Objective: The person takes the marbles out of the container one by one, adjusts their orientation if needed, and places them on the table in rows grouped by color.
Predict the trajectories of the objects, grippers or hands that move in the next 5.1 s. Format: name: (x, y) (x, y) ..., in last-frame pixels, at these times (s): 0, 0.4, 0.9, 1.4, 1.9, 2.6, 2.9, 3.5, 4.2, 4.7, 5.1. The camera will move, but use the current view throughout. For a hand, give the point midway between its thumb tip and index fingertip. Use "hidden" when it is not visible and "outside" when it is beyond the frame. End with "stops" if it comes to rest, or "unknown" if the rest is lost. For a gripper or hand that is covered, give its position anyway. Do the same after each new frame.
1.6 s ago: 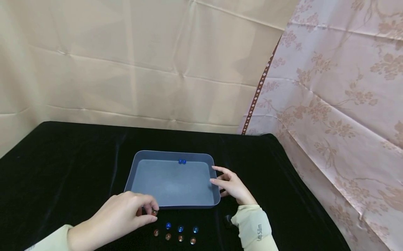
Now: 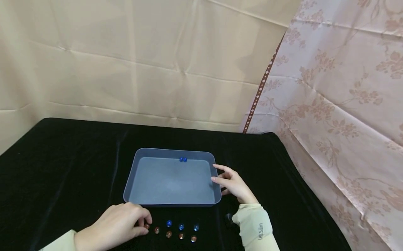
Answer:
left hand: (150, 230) (150, 230) (151, 226) (151, 223) (154, 210) (163, 186) (167, 176) (177, 165) (182, 159) stops

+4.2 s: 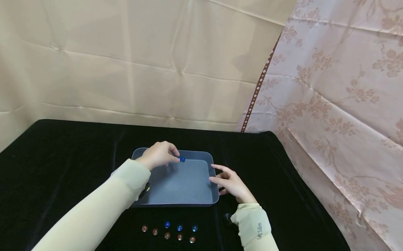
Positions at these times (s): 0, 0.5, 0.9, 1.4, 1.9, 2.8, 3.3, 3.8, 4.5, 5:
blue glass marble: (180, 159) (180, 159) (180, 159) (179, 160) (181, 160) (180, 160) (179, 161) (177, 168) (176, 191) (169, 200)
left hand: (180, 159) (181, 158) (181, 160) (182, 162) (182, 164) (181, 161) (180, 163) (179, 170) (178, 193) (172, 202)

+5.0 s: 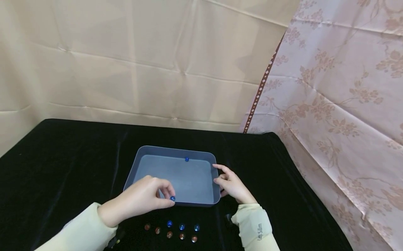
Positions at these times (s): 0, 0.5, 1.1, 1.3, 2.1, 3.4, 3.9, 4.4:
blue glass marble: (173, 199) (168, 205) (164, 214) (162, 216) (162, 219) stops
left hand: (175, 201) (171, 209) (167, 217) (165, 220) (163, 223) (163, 223) (165, 214) (168, 201)

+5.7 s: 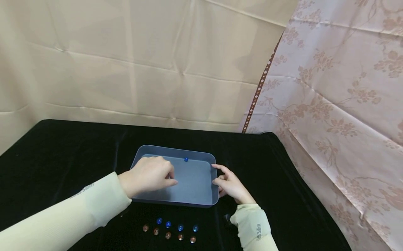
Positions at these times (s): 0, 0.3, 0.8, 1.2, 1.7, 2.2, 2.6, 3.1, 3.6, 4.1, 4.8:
left hand: (175, 183) (176, 183) (178, 179) (181, 176) (183, 170) (186, 163) (187, 159) (187, 159) (188, 160) (189, 161) (185, 163)

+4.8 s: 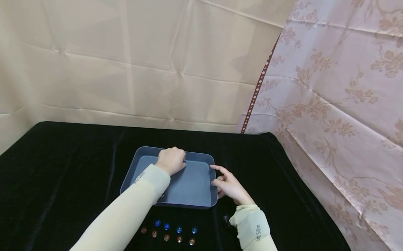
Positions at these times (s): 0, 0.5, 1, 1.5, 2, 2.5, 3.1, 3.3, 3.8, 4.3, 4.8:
blue glass marble: (184, 161) (188, 160) (190, 160) (191, 160) (186, 158) (182, 161) (179, 168) (176, 171) (174, 178) (172, 186) (165, 197)
left hand: (184, 165) (189, 161) (192, 161) (193, 161) (188, 159) (184, 162) (181, 170) (178, 174) (176, 180) (175, 189) (167, 200)

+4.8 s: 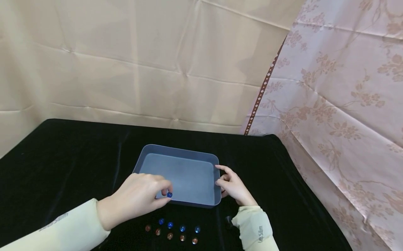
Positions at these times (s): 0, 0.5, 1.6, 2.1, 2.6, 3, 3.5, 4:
blue glass marble: (169, 195) (161, 203) (153, 216) (152, 216) stops
left hand: (172, 198) (163, 205) (155, 219) (154, 219) (154, 220) (153, 220) (156, 211) (154, 163)
right hand: (216, 174) (216, 174) (217, 174) (217, 174) (217, 174) (216, 171) (229, 160) (239, 140)

